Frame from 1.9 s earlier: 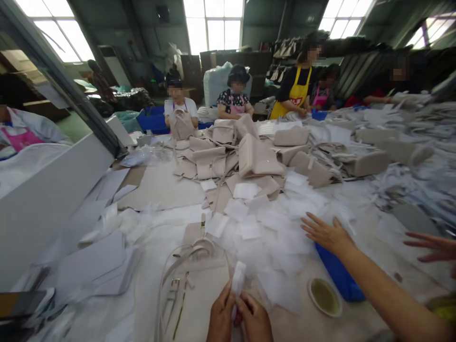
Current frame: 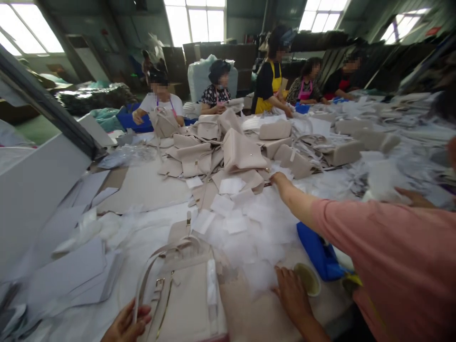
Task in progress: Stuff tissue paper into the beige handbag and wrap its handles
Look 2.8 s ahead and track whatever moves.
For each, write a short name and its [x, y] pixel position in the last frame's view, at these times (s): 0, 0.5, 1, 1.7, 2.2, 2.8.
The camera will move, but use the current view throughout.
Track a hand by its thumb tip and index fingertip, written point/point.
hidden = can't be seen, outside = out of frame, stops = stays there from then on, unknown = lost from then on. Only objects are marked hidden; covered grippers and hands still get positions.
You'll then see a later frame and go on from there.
beige handbag with straps: [169, 316] [162, 317] outside [182, 315] [170, 332] outside
white tissue sheet: [260, 276] [233, 269] [157, 326] [219, 256] [155, 311] [137, 302]
right hand: [279, 284]/[275, 270] [237, 273]/[240, 262] [152, 333]/[154, 320] [216, 247]/[220, 245] [162, 308]/[160, 301] [135, 311]/[141, 294]

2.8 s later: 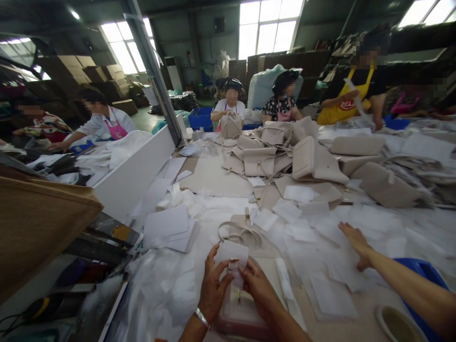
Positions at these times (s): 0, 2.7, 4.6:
beige handbag with straps: [255, 299] [251, 280] [246, 271]
white tissue sheet: [232, 261] [240, 263] [243, 259]
right hand: [239, 266]/[235, 257] [250, 258]/[240, 256] [246, 256]/[249, 264]

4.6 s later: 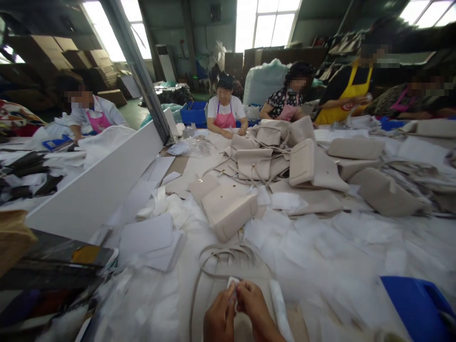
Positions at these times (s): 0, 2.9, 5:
white tissue sheet: [232, 288] hidden [223, 285]
right hand: [235, 285]/[239, 295] outside [224, 290]/[226, 284]

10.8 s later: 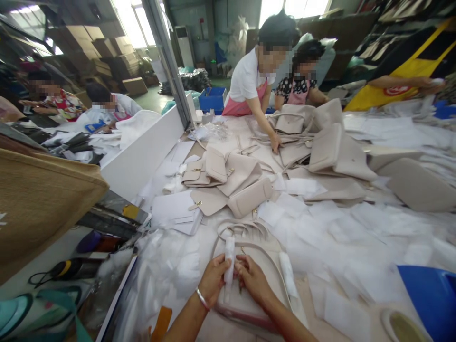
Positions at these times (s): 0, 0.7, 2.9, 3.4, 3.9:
beige handbag with straps: [255, 285] [260, 288] hidden hidden [269, 293]
white tissue sheet: [229, 261] [228, 259] hidden hidden [244, 264]
left hand: [232, 259]/[237, 258] [233, 274]/[233, 264] unknown
right hand: [237, 262]/[237, 258] [230, 274]/[230, 271] outside outside outside

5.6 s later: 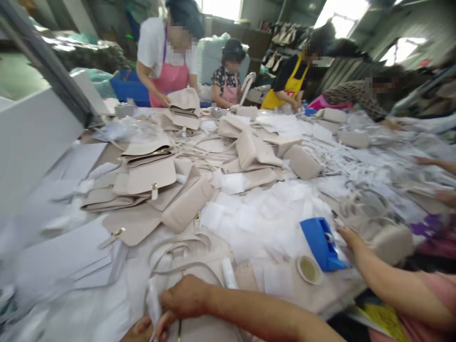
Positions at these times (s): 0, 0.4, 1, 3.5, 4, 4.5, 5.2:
beige handbag with straps: [196, 309] [205, 317] [204, 305] [209, 280] [217, 280] [225, 280] [228, 257]
rolled white tissue wrap: [229, 275] [229, 275] [229, 275] hidden [249, 283] [249, 283] hidden
white tissue sheet: [153, 304] [171, 305] [173, 305] hidden hidden hidden hidden
left hand: [164, 322]/[166, 321] [172, 315]/[179, 306] [161, 322]/[164, 308] [178, 263]/[177, 273] unknown
right hand: [161, 331]/[172, 306] [190, 288]/[193, 285] [226, 292]/[227, 263] [216, 243]/[215, 243] [255, 221]/[267, 212] [260, 249]/[260, 238] [262, 231]/[263, 220]

